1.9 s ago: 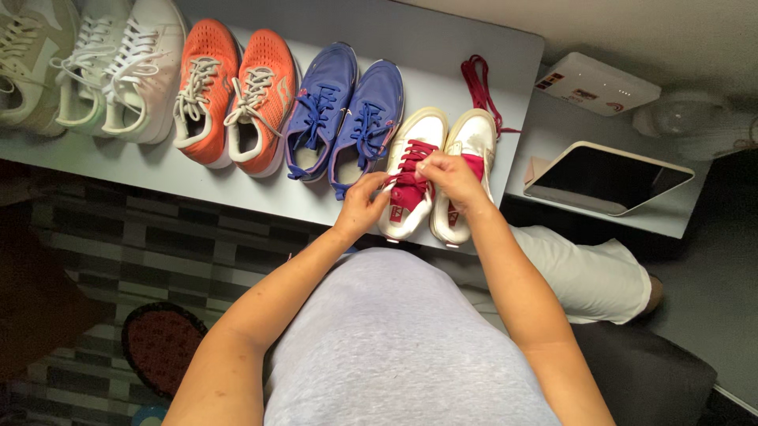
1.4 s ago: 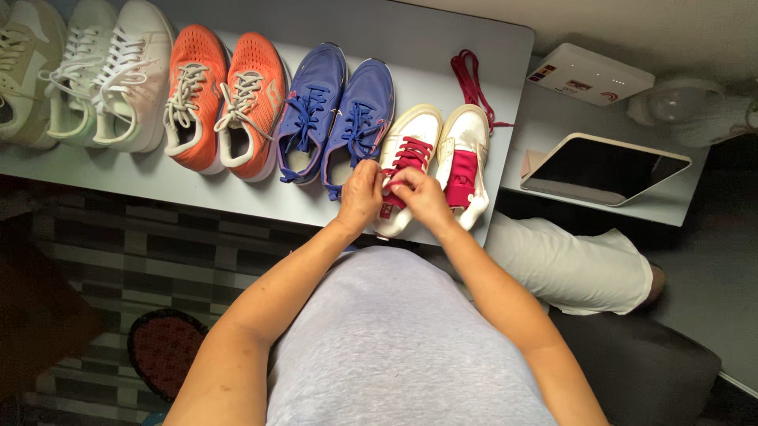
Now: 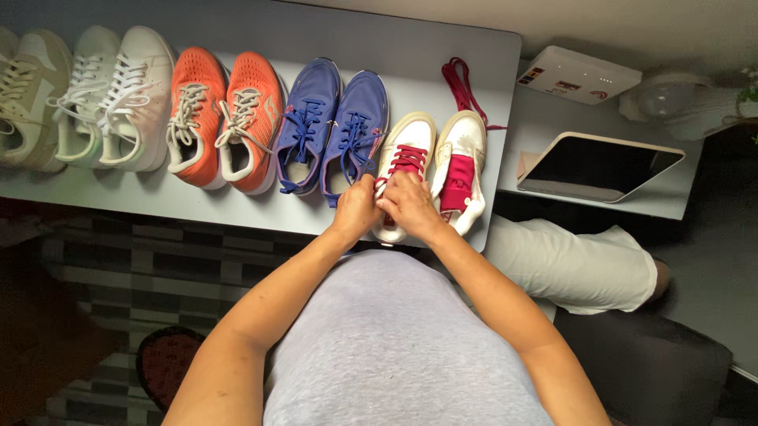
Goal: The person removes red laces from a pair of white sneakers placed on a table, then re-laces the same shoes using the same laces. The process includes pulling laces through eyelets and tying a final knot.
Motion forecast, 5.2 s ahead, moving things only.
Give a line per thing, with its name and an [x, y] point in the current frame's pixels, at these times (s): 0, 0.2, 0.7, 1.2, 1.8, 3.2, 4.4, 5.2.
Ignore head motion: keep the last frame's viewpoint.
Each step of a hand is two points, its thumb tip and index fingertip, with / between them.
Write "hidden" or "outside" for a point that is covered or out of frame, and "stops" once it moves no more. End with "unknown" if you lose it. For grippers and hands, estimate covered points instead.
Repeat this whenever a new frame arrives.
left hand: [384, 199]/[372, 190] [382, 198]/[371, 189] [376, 177]/[372, 181] [378, 137]/[378, 131] [401, 196]/[399, 190] [413, 197]/[410, 197] [405, 197]/[405, 195] [401, 208]/[404, 205]
right hand: [379, 203]/[386, 199] [390, 196]/[390, 195] [375, 223]/[386, 211] [370, 230]/[384, 221] [415, 199]/[428, 188] [425, 192]/[430, 182] [414, 198]/[411, 183] [421, 182]/[408, 172]

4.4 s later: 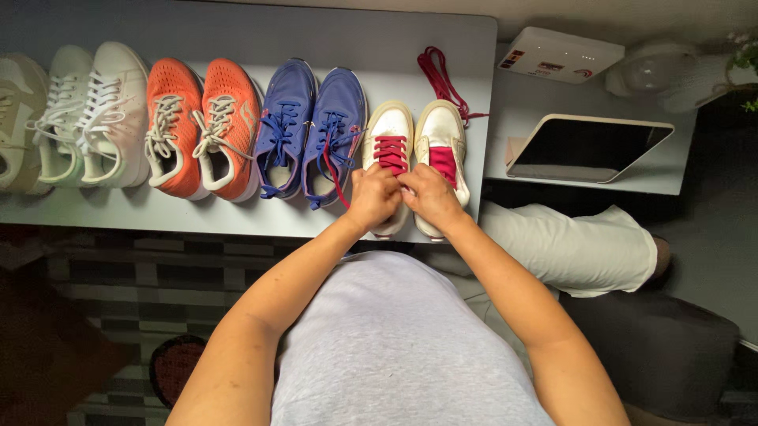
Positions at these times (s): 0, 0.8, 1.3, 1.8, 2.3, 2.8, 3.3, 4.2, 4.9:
left hand: [399, 196]/[398, 194] [395, 208]/[398, 204] [407, 195]/[403, 184] [407, 192]/[407, 187] [405, 191]/[403, 189] [412, 184]/[409, 183] [408, 195]/[406, 187] [399, 205]/[397, 196] [371, 210]/[380, 202]
right hand: [407, 196]/[402, 182] [413, 180]/[399, 170] [413, 197]/[416, 186] [417, 199]/[419, 186] [416, 201]/[423, 187] [417, 203]/[425, 189] [418, 198]/[422, 186] [411, 202]/[411, 179] [420, 188]/[413, 169]

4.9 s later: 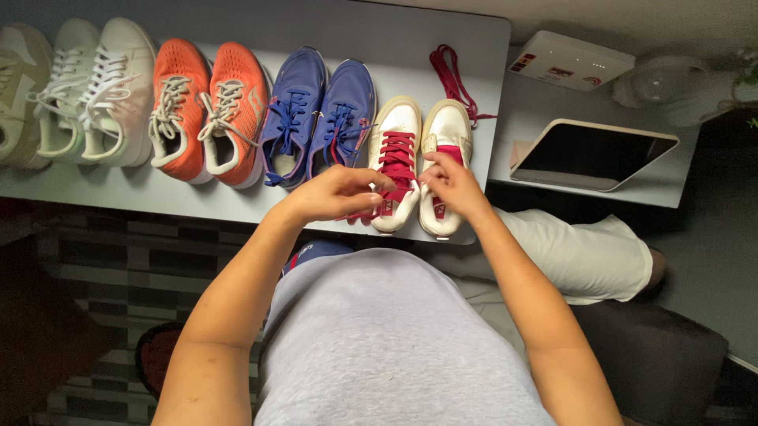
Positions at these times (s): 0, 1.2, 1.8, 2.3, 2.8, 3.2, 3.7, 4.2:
red shoelace: [397, 157] [403, 156] [408, 152] stops
left hand: [377, 203]/[386, 196] [389, 205]/[394, 167] [398, 198]/[394, 168] [350, 185]/[367, 150] [344, 184]/[360, 143] [409, 230]/[401, 207] [402, 234]/[398, 215] [403, 229]/[398, 217]
right hand: [425, 183]/[419, 164] [415, 183]/[418, 173] [420, 189]/[408, 170] [393, 194]/[398, 169] [386, 182]/[381, 166] [411, 160]/[404, 140] [423, 173]/[429, 175] [432, 120]/[433, 134]

